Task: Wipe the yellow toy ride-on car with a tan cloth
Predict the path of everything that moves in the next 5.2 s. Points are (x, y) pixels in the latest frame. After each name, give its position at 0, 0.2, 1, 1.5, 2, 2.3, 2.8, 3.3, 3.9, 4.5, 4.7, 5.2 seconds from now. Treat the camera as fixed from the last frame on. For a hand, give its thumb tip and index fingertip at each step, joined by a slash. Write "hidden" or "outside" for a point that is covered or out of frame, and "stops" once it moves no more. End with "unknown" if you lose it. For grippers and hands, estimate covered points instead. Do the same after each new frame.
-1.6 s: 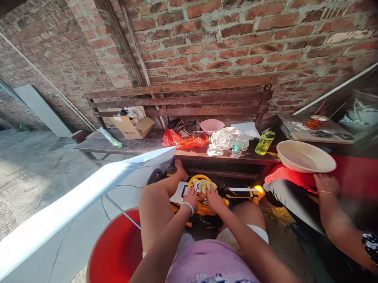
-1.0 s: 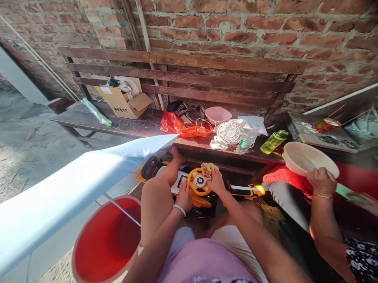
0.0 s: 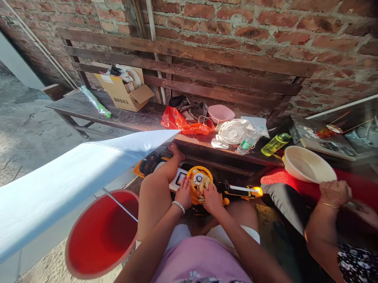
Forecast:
tan cloth: (204, 186) (198, 184) (205, 171) (203, 186) (191, 175) (197, 191) (203, 167) (206, 186) (205, 189) (184, 179) (197, 168) (203, 192)
left hand: (188, 197)/(190, 181) (189, 197)/(189, 182) (187, 197)/(189, 181) (188, 196)/(190, 180) (187, 197)/(190, 184) (187, 197)/(188, 181) (187, 199)/(188, 181) (187, 198)/(188, 180) (185, 199)/(188, 181) (186, 205)/(191, 187) (186, 202)/(193, 185) (191, 198)/(190, 181)
right hand: (206, 198)/(203, 192) (201, 196)/(198, 188) (207, 181)/(205, 171) (207, 196)/(204, 185) (193, 187)/(187, 177) (202, 207)/(193, 193) (205, 179)/(203, 168) (204, 199)/(205, 186) (206, 203)/(201, 187) (190, 183)/(183, 176) (202, 174)/(197, 167) (208, 203)/(201, 191)

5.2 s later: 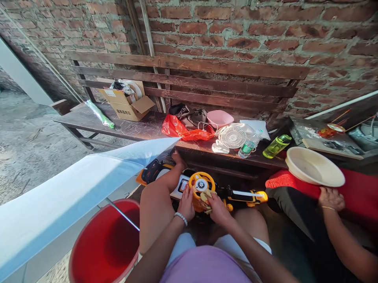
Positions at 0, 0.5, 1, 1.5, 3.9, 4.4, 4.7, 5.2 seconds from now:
tan cloth: (206, 199) (190, 184) (207, 200) (199, 187) (257, 193) (230, 187) (229, 190) (249, 191)
left hand: (195, 206)/(193, 187) (183, 188)/(189, 186) (184, 188)/(186, 186) (191, 206)/(192, 188) stops
right hand: (212, 210)/(204, 198) (194, 196)/(187, 185) (215, 213)/(205, 206) (202, 201)/(196, 187) (259, 202)/(255, 189) (229, 196)/(224, 185) (233, 202)/(224, 188) (252, 200)/(247, 188)

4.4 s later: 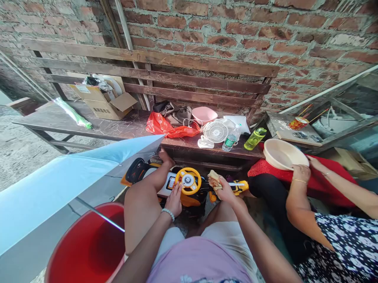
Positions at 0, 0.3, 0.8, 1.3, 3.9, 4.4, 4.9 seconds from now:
tan cloth: (214, 179) (214, 182) (232, 181) (214, 186) (231, 191) (221, 178) (228, 180)
right hand: (214, 187)/(209, 178) (218, 193)/(210, 180) (235, 189)/(230, 179) (200, 194)/(199, 193) (233, 198)/(229, 188) (221, 180)/(221, 180) (229, 183)/(227, 182)

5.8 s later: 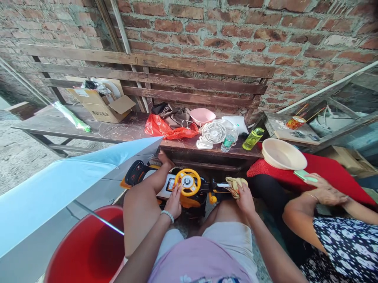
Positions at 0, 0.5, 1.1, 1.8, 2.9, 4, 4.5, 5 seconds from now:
tan cloth: (236, 186) (221, 188) (200, 170) (187, 206) (186, 174) (184, 177) (187, 199) (182, 176)
left hand: (179, 204)/(181, 186) (178, 204)/(181, 186) (178, 205)/(181, 186) (180, 204)/(182, 186) (178, 205)/(178, 187) (177, 205)/(181, 187) (178, 201)/(181, 186) (176, 192)/(179, 188)
right hand: (236, 198)/(232, 183) (225, 203)/(218, 189) (201, 183)/(199, 171) (191, 216)/(183, 199) (187, 181)/(185, 169) (191, 187)/(183, 176) (193, 211)/(184, 198) (184, 185)/(180, 174)

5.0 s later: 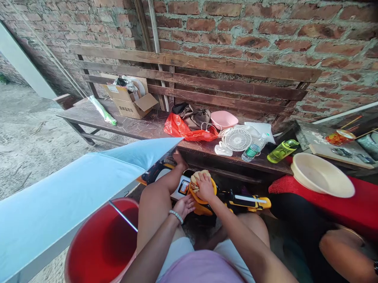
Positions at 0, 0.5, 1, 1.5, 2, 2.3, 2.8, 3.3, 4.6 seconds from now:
tan cloth: (198, 180) (206, 205) (201, 177) (199, 205) (200, 181) (206, 192) (192, 199) (203, 180) (195, 198)
left hand: (189, 196)/(192, 192) (188, 192)/(189, 186) (183, 191)/(187, 189) (187, 190)/(188, 186) (185, 191)/(187, 188) (185, 190)/(188, 188) (182, 191)/(187, 188) (181, 191)/(187, 190) (178, 192)/(181, 189)
right hand: (199, 190)/(195, 178) (212, 222)/(203, 207) (202, 185)/(200, 174) (207, 221)/(197, 206) (204, 190)/(198, 177) (210, 209)/(204, 194) (195, 207)/(187, 197) (208, 189)/(204, 181) (199, 213)/(193, 206)

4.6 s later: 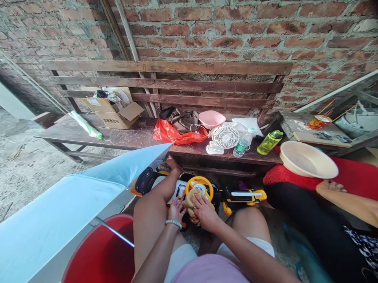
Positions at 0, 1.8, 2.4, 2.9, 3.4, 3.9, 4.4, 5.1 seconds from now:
tan cloth: (193, 203) (189, 200) (189, 193) (199, 208) (187, 191) (198, 194) (195, 211) (194, 195)
left hand: (174, 199)/(177, 195) (179, 198)/(186, 195) stops
right hand: (197, 218)/(191, 212) (193, 214)/(187, 195) (191, 206)/(185, 194) (209, 222)/(199, 210) (193, 199)/(186, 188) (202, 207)/(199, 194) (204, 224)/(196, 212) (198, 211)/(192, 195)

